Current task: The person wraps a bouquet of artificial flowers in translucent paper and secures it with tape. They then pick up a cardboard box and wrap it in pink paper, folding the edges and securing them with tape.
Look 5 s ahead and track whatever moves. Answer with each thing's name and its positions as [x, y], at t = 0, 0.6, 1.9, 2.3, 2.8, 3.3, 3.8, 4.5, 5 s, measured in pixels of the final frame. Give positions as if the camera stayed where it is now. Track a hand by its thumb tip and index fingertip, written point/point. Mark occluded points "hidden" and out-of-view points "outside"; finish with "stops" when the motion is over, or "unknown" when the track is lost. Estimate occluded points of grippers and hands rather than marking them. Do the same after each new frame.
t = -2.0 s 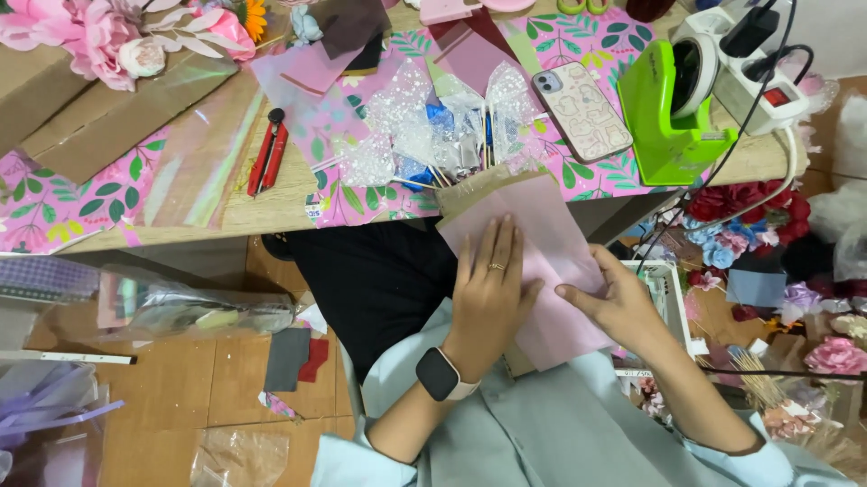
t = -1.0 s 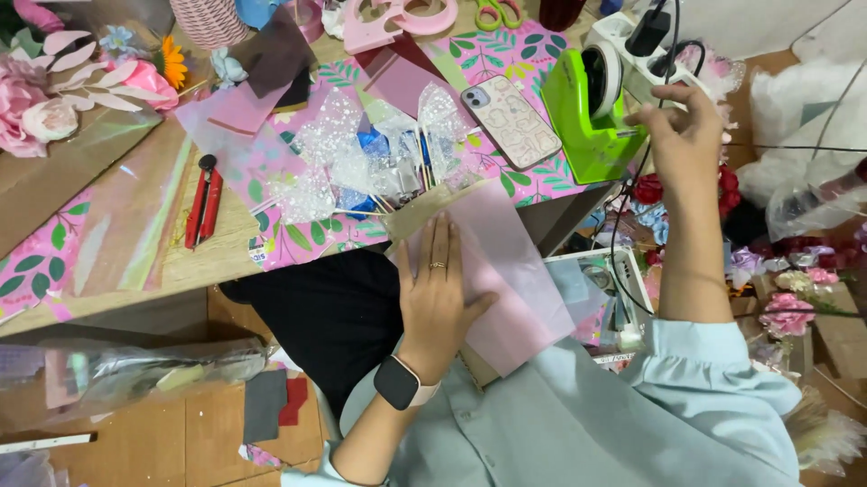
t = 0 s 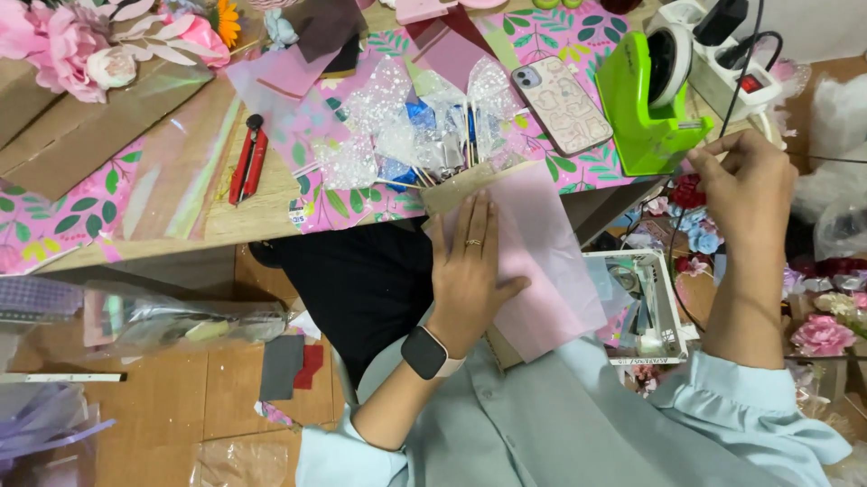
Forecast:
translucent pink wrapping sheet: [534, 260] [526, 260] [519, 272] [521, 271] [523, 267] [531, 272] [540, 285] [560, 240] [493, 249]
blue rose bouquet with cardboard box base: [458, 189] [449, 192] [456, 189] [459, 189] [461, 192] [469, 190] [471, 192] [511, 185] [511, 185]
strip of clear tape: [685, 153] [631, 208] [521, 244] [522, 249] hidden hidden hidden hidden hidden
left hand: [528, 282]/[492, 204] [526, 292]/[492, 207] [527, 297]/[518, 220] [527, 297]/[519, 221] [529, 298]/[520, 221] [529, 298]/[519, 221] [537, 306]/[535, 230] [541, 292]/[464, 229] [510, 307]/[508, 271]
right hand: [692, 155]/[705, 158] [637, 204]/[644, 211] [519, 238]/[529, 255] [523, 240]/[533, 260] [538, 277]/[557, 288] [562, 266]/[554, 258] [551, 292]/[554, 283] [603, 263]/[592, 247] [538, 255]/[531, 248]

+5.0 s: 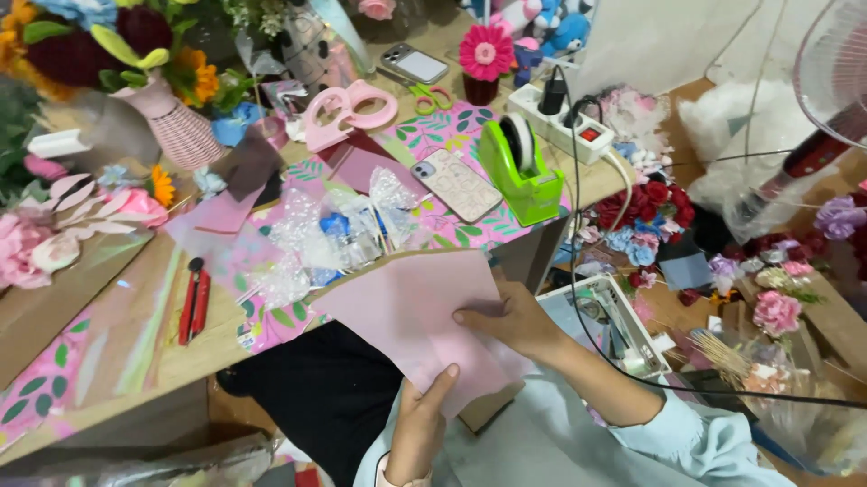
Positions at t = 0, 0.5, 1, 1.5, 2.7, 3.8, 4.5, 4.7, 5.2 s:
translucent pink wrapping sheet: [423, 319] [176, 400] [204, 386] [352, 311] [304, 277] [375, 323] [360, 210] [325, 200] [329, 192]
blue rose bouquet with cardboard box base: [379, 257] [389, 304] [383, 301] [426, 288] [398, 330] [438, 350] [387, 317] [389, 316] [382, 305]
left hand: [452, 368]/[446, 335] [247, 437]/[234, 419] [264, 421]/[265, 402] [384, 311]/[383, 302] [420, 332]/[407, 311] [392, 289]/[380, 272] [370, 265]/[345, 238] [361, 270]/[338, 238] [351, 301]/[316, 300]
right hand: [457, 315]/[453, 309] [434, 294]/[440, 276] [440, 302]/[431, 289] [481, 288]/[479, 260] [439, 367]/[424, 326] [413, 259]/[400, 254] [373, 277]/[386, 261] [387, 273]/[398, 261] [396, 253]/[409, 249]

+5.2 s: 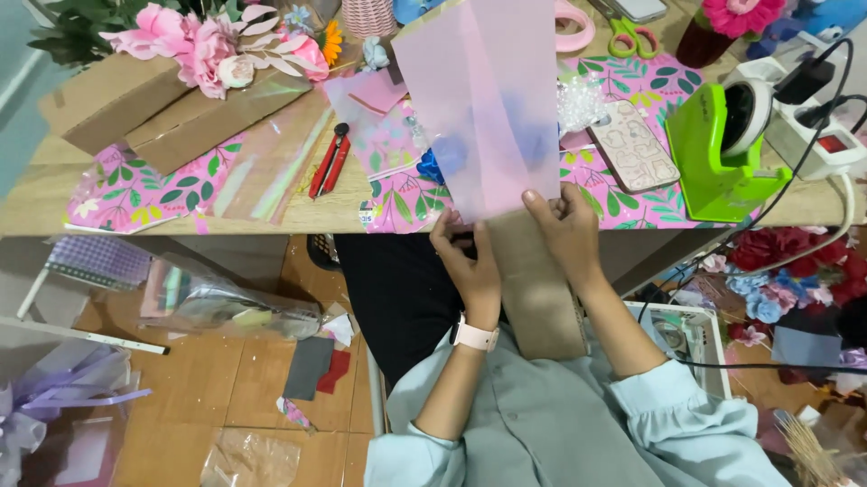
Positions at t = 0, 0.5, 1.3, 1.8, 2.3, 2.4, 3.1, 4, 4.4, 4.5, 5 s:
translucent pink wrapping sheet: [488, 108] [538, 85] [542, 98] [539, 105] [532, 106] [524, 105] [514, 107] [524, 100] [513, 92] stops
blue rose bouquet with cardboard box base: [522, 241] [537, 231] [537, 240] [533, 241] [529, 236] [547, 240] [550, 239] [553, 231] stops
strip of clear tape: hidden hidden hidden hidden hidden hidden hidden hidden hidden [746, 152] [749, 202]
left hand: [481, 224]/[446, 210] [525, 199]/[489, 183] [515, 191]/[491, 177] [502, 195]/[490, 190] [524, 257]/[499, 221] [540, 243]/[541, 207] [543, 234]/[543, 194] stops
right hand: [533, 196]/[545, 198] [556, 179]/[561, 179] [558, 187]/[563, 187] [553, 186]/[559, 188] [554, 193]/[562, 200] [551, 195]/[559, 201] [557, 199]/[571, 185] [631, 181]/[638, 170] [768, 149]/[776, 146] [749, 152]/[768, 138] [751, 212]/[766, 208]

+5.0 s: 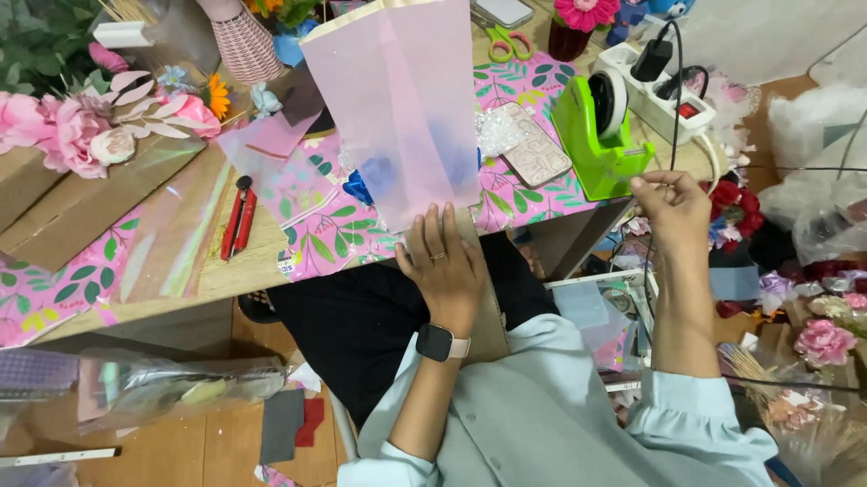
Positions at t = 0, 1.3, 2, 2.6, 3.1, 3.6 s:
translucent pink wrapping sheet: [401, 111] [409, 119] [426, 123] [442, 119] [436, 184] [448, 131]
strip of clear tape: [630, 173] [453, 205] [458, 197] [459, 197] [457, 202] hidden
left hand: [459, 240]/[448, 206] [459, 240]/[447, 205] [459, 244]/[444, 201] [483, 242]/[444, 204] [477, 248]/[438, 210] [476, 241]/[436, 203]
right hand: [634, 182]/[645, 176] [457, 200]/[467, 202] [482, 198]/[490, 184] [473, 200]/[486, 191] [477, 206]/[467, 207] [473, 184]/[468, 173]

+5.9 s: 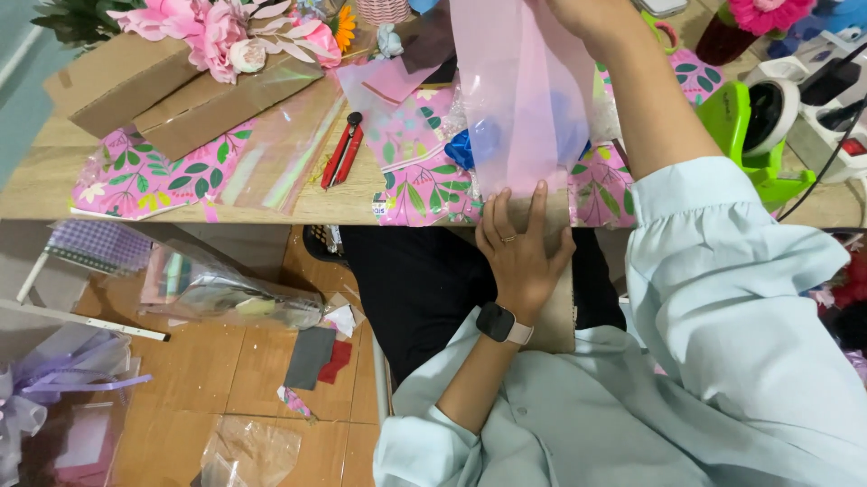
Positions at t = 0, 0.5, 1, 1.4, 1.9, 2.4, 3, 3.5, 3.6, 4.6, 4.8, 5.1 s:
translucent pink wrapping sheet: [522, 88] [515, 89] [518, 96] [548, 92] [547, 99] [549, 98] [557, 102] [551, 100] stops
blue rose bouquet with cardboard box base: [542, 216] [529, 215] [549, 219] [561, 219] [562, 221] [559, 217] [557, 242] [540, 239] [536, 237] [540, 228] stops
strip of clear tape: hidden hidden hidden [775, 152] [809, 190] [749, 237] [533, 193] [522, 195] [523, 195] [533, 188] stops
left hand: [566, 227]/[542, 185] [566, 228]/[542, 186] [562, 227]/[541, 189] [573, 234]/[559, 192] [574, 236]/[558, 193] [571, 234]/[558, 193] [544, 229]/[526, 188] [503, 193]/[505, 199] [497, 193]/[499, 199] [488, 188]/[492, 198] stops

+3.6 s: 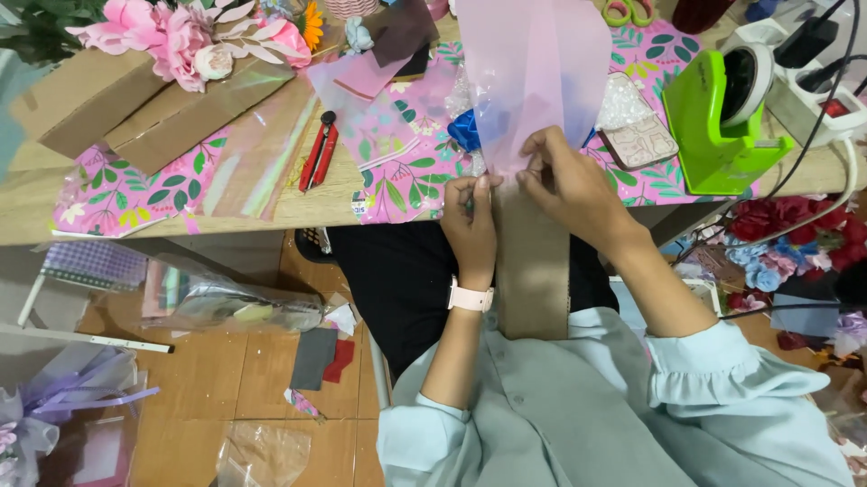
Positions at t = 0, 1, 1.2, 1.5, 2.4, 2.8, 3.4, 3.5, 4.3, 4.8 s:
translucent pink wrapping sheet: [531, 74] [532, 78] [530, 75] [530, 74] [557, 75] [577, 85] [588, 83] [596, 73] [555, 90] [348, 119]
blue rose bouquet with cardboard box base: [526, 219] [530, 210] [528, 207] [528, 204] [544, 213] [549, 225] [549, 234] [552, 229] [533, 235] [445, 236]
strip of clear tape: [509, 177] [520, 169] [524, 169] [523, 166] [543, 177] [552, 189] hidden hidden hidden hidden
left hand: [483, 177]/[486, 183] [475, 173]/[479, 183] [474, 174]/[477, 182] [475, 171]/[478, 181] [497, 175]/[498, 186] [508, 176]/[508, 180] [504, 191]/[506, 179] [482, 208]/[485, 197] [520, 231]/[482, 199] [419, 245]/[401, 228]
right hand: [524, 184]/[526, 153] [554, 163]/[580, 163] [551, 183]/[581, 168] [550, 181]/[574, 161] [571, 191]/[585, 167] [580, 199]/[591, 170] [585, 204]/[591, 174] [589, 203]/[595, 174] [560, 208]/[567, 180] [535, 239]/[527, 222]

